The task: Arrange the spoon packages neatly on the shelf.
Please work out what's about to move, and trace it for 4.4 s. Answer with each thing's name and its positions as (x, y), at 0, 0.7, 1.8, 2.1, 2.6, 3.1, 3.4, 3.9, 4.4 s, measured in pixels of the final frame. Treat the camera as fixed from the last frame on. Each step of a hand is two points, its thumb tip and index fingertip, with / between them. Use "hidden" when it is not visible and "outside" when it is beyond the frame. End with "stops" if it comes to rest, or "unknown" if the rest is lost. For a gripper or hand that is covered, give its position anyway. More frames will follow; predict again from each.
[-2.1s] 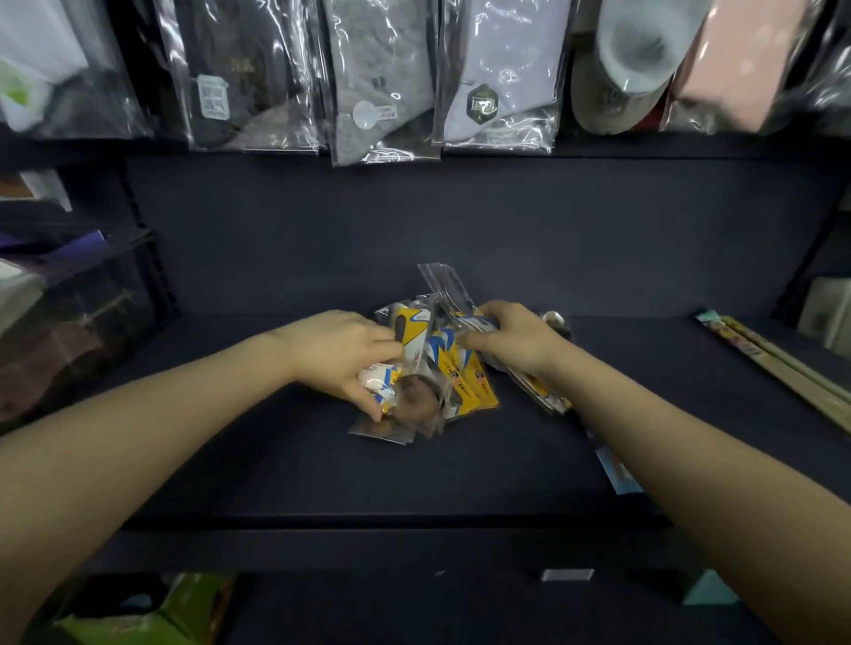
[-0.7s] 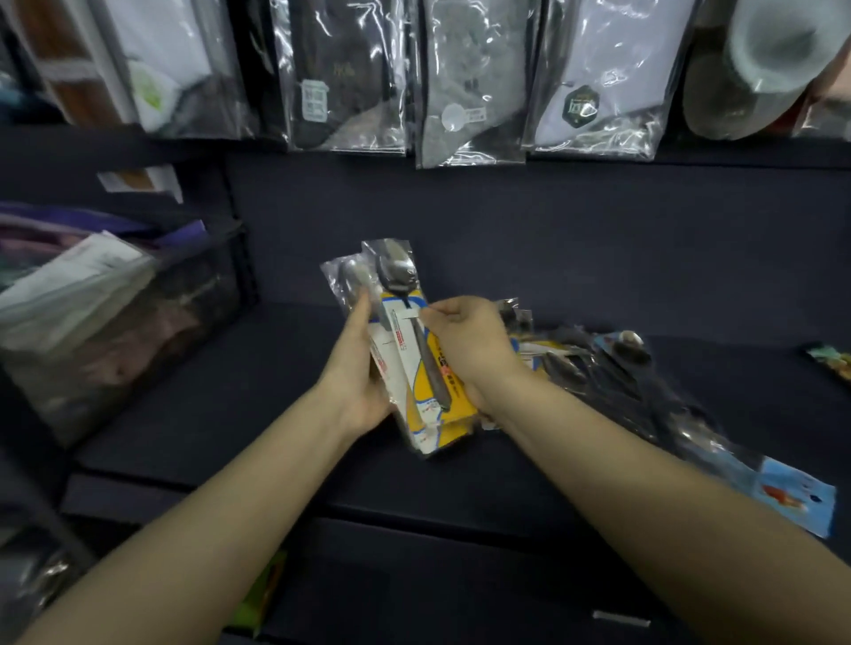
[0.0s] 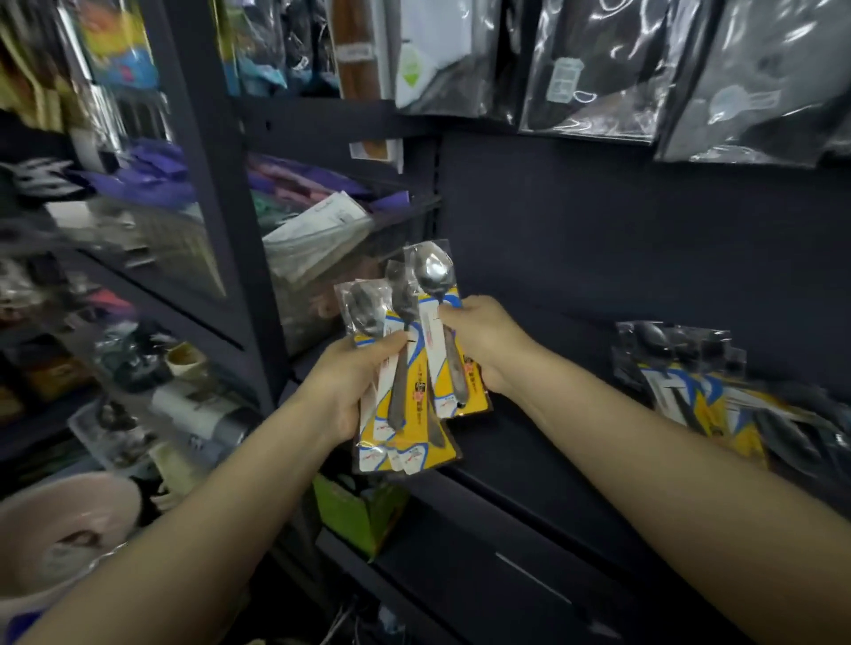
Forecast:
yellow spoon package: (444, 332) hidden hidden hidden (426, 281) stops
yellow spoon package: (399, 372) (369, 357) (385, 353) (427, 317) (431, 310) (428, 305) (426, 301) (422, 292) (422, 292)
yellow spoon package: hidden hidden (392, 399) (378, 365) (346, 364) (364, 358) (405, 346) (458, 326) (451, 321)
yellow spoon package: (372, 379) (344, 362) (354, 370) (342, 379) (309, 388) (327, 381) (364, 364) (346, 386) (340, 388)
left hand: (408, 336)/(417, 341) (368, 336)/(379, 337) (380, 323)/(386, 314) (371, 321)/(389, 318) (357, 332)/(365, 328) (376, 316)/(377, 311) (398, 300)/(408, 305) (386, 330)/(400, 325) (384, 330)/(391, 323)
right hand: (434, 306)/(432, 319) (444, 290)/(442, 295) (396, 317)/(393, 337) (428, 308)/(430, 312) (443, 307)/(440, 308) (410, 277)/(405, 311) (402, 336)/(413, 342) (475, 319)/(476, 321) (466, 296)/(478, 321)

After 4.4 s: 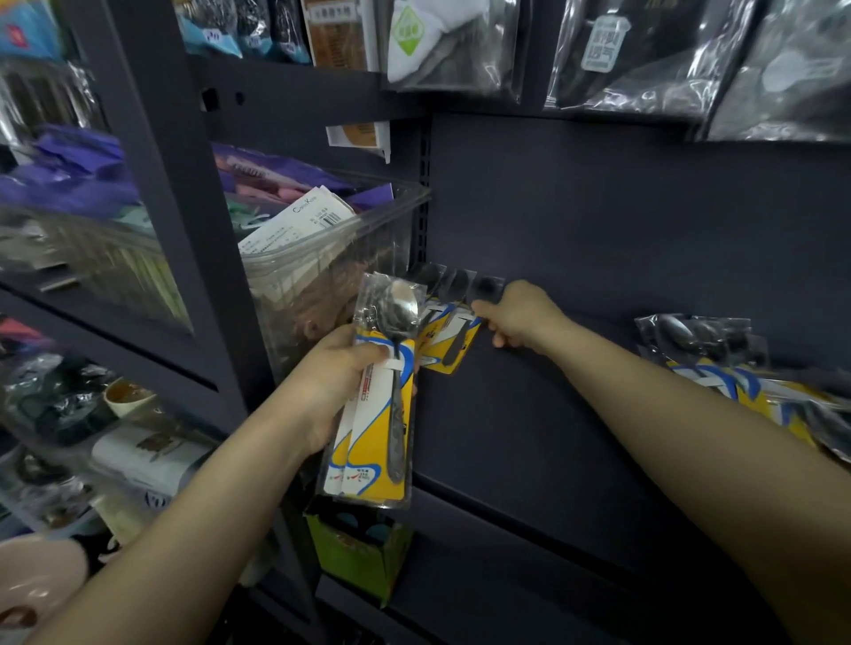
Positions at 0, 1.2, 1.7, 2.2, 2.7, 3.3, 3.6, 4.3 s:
yellow spoon package: (461, 330) (473, 305) stops
yellow spoon package: (383, 399) (493, 334) (499, 329) stops
yellow spoon package: hidden (396, 397) (398, 385) (374, 345) hidden hidden hidden (331, 366)
yellow spoon package: hidden hidden (328, 406) (264, 463) (355, 423) (397, 377) (388, 380) (365, 386)
yellow spoon package: (346, 426) hidden hidden hidden (304, 422) (314, 447) (404, 412) (410, 411)
left hand: (390, 350)/(399, 340) (413, 351)/(428, 341) (364, 340)/(363, 332) (298, 382)/(301, 381) (366, 356)/(351, 352) (335, 381)/(356, 394) (421, 378)/(423, 362) (390, 474)/(398, 402)
right hand: (471, 299)/(488, 327) (508, 313)/(519, 327) (415, 341)/(420, 352) (371, 333)/(376, 330) (373, 342)/(387, 364) (423, 314)/(439, 351) (440, 313)/(458, 327) (417, 318)/(412, 283)

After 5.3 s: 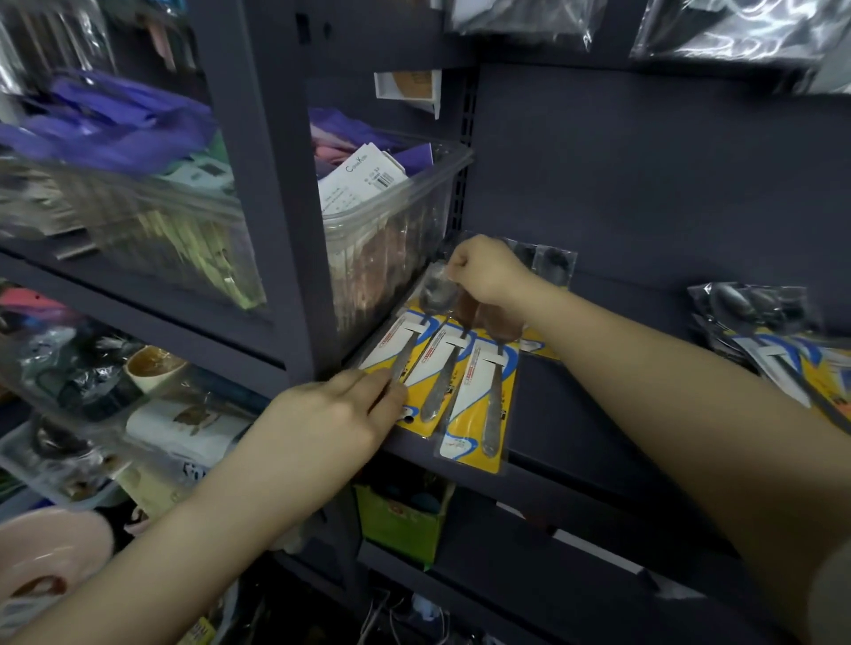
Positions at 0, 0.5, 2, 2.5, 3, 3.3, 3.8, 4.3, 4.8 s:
yellow spoon package: hidden hidden hidden hidden hidden hidden hidden (727, 319) (581, 366)
yellow spoon package: (785, 359) (785, 359) (795, 382) (780, 377) (762, 374) (759, 366) (705, 322) (578, 324) (448, 395)
left hand: (363, 418)/(385, 401) (423, 434)/(425, 406) (701, 405)/(663, 376) (766, 380)/(785, 381) (740, 341)/(749, 323) (718, 310)/(729, 299) (718, 266)/(694, 261) (665, 312)/(668, 302) (503, 343)/(530, 356)
right hand: (456, 267)/(456, 279) (476, 276)/(481, 285) (732, 362)/(744, 333) (767, 388)/(741, 353) (760, 334)/(770, 340) (738, 328)/(713, 288) (697, 263)/(708, 219) (638, 223)/(623, 237) (561, 283)/(562, 274)

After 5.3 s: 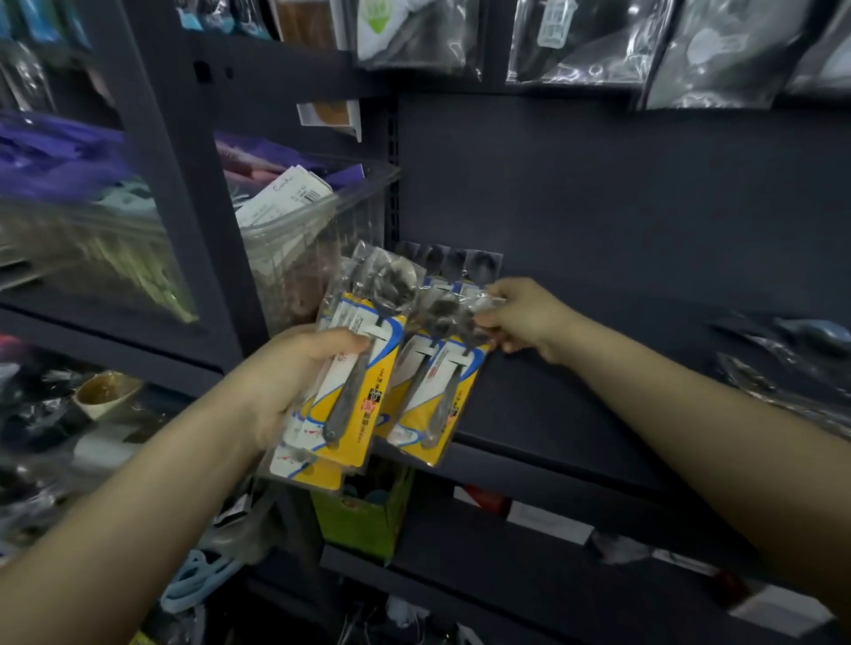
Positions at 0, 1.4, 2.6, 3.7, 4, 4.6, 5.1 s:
yellow spoon package: (443, 383) (488, 356) (488, 356) (480, 358) (491, 347) stops
yellow spoon package: (362, 366) (549, 320) (521, 283) stops
yellow spoon package: hidden (455, 343) (537, 370) (529, 370) (539, 357) (535, 370) (565, 356)
yellow spoon package: (323, 386) (434, 356) (439, 379) (614, 338) (601, 329) (587, 328) (610, 322)
left hand: (376, 350)/(388, 354) (457, 319)/(471, 314) (458, 333)/(467, 329) (502, 444)/(498, 353) (554, 447)/(547, 378) (543, 445)/(518, 407) (578, 416)/(543, 342)
right hand: (476, 319)/(471, 305) (556, 269)/(562, 271) (558, 309)/(562, 312) (571, 272)/(555, 280) (544, 285)/(533, 295) (533, 290)/(513, 279) (575, 255)/(569, 253)

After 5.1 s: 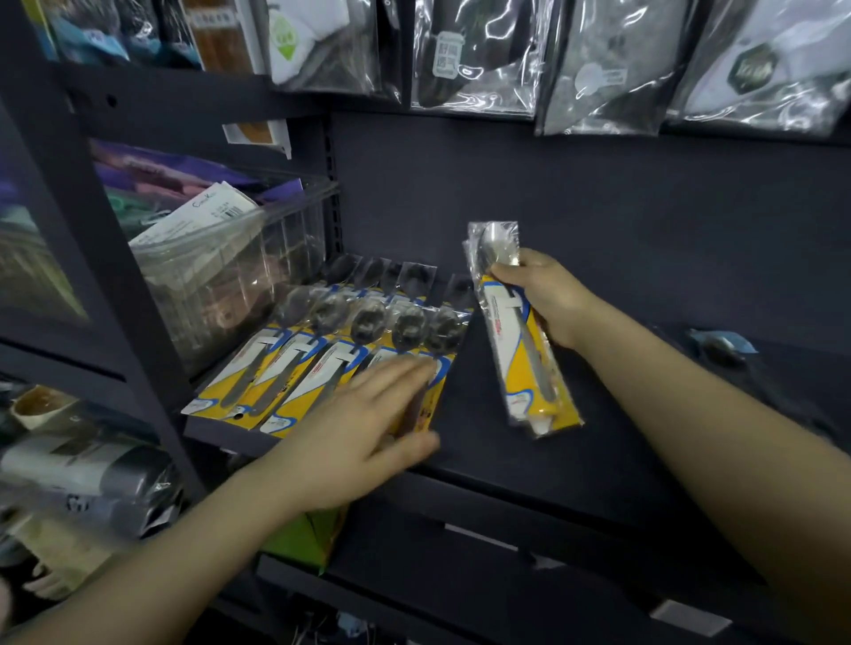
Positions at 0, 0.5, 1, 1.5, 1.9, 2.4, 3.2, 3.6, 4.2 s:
yellow spoon package: hidden (468, 354) (497, 328) (502, 296) stops
yellow spoon package: hidden hidden (399, 332) (428, 333) (472, 376) (469, 397) stops
yellow spoon package: hidden hidden hidden (408, 295) (391, 360) (447, 380) (526, 344) (535, 301) (535, 301)
yellow spoon package: (520, 335) (450, 352) (380, 325) (393, 327) (378, 357) (425, 389) (465, 372) (528, 409) (520, 409)
left hand: (445, 427)/(441, 355) (465, 316)/(493, 341) (402, 313)/(424, 316) (434, 315)/(445, 308) (387, 329)/(404, 336) (446, 354)/(461, 361) (462, 350)/(486, 351) (481, 387)/(467, 385) (495, 422)/(482, 363)
right hand: (487, 270)/(480, 269) (482, 283)/(478, 291) (519, 288)/(528, 292) (475, 259)/(474, 282) (504, 331)/(506, 336) (496, 284)/(498, 323) (561, 290)/(568, 309) (540, 327)/(542, 333) (515, 316)/(540, 303)

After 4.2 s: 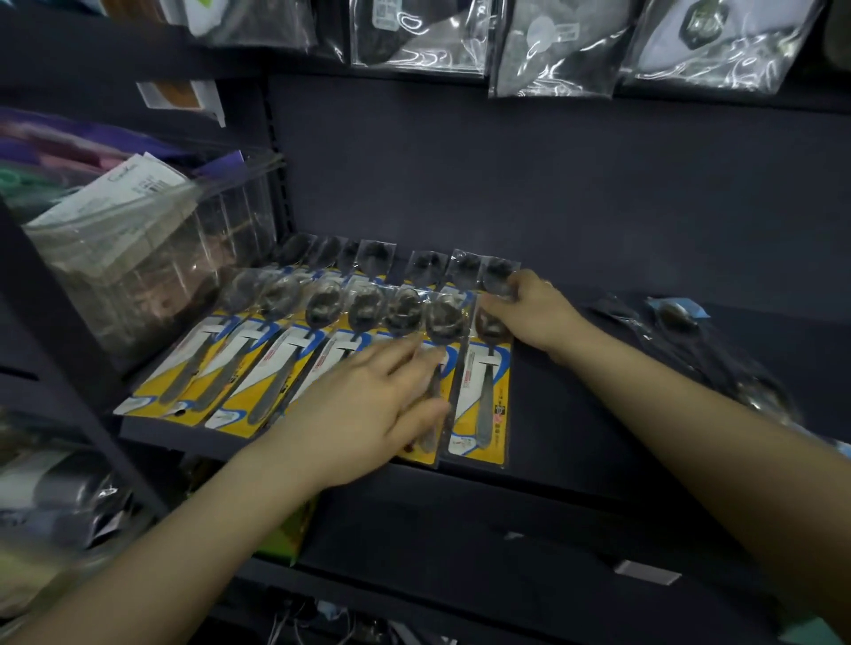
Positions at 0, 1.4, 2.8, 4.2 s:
yellow spoon package: (392, 339) (369, 367) (409, 378) (409, 378)
clear spoon package with blue label: hidden hidden (751, 405) outside
left hand: (455, 402)/(444, 341) (332, 429)/(372, 350) (708, 402)/(688, 373) outside
right hand: (478, 291)/(504, 277) (391, 283)/(386, 282) (700, 366)/(724, 369) outside

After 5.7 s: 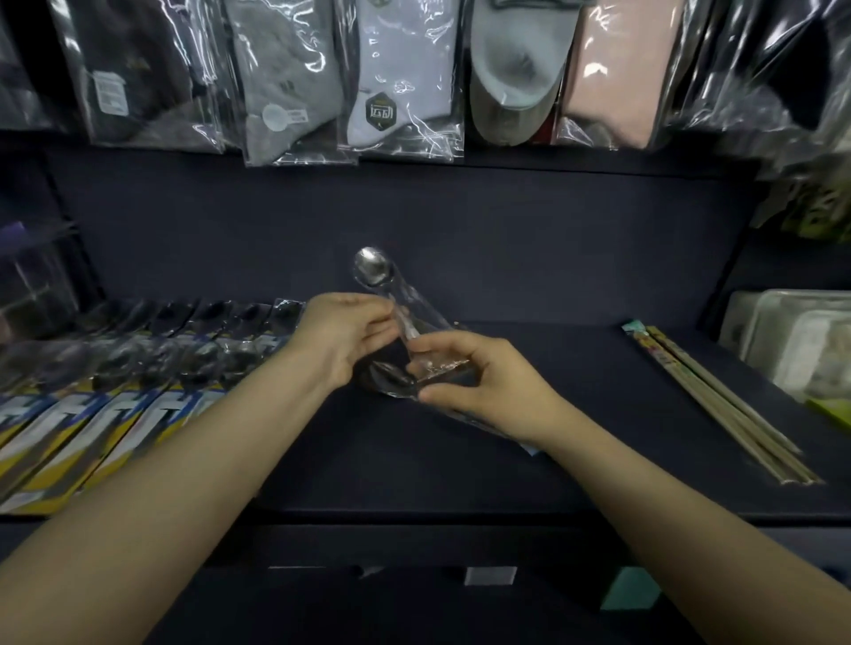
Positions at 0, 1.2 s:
clear spoon package with blue label: (406, 309) (369, 341)
bunch of clear spoon packages with blue labels: (445, 399) (496, 364)
left hand: (394, 302)/(394, 304) (370, 357)/(356, 338)
right hand: (415, 396)/(402, 351) (462, 360)/(470, 350)

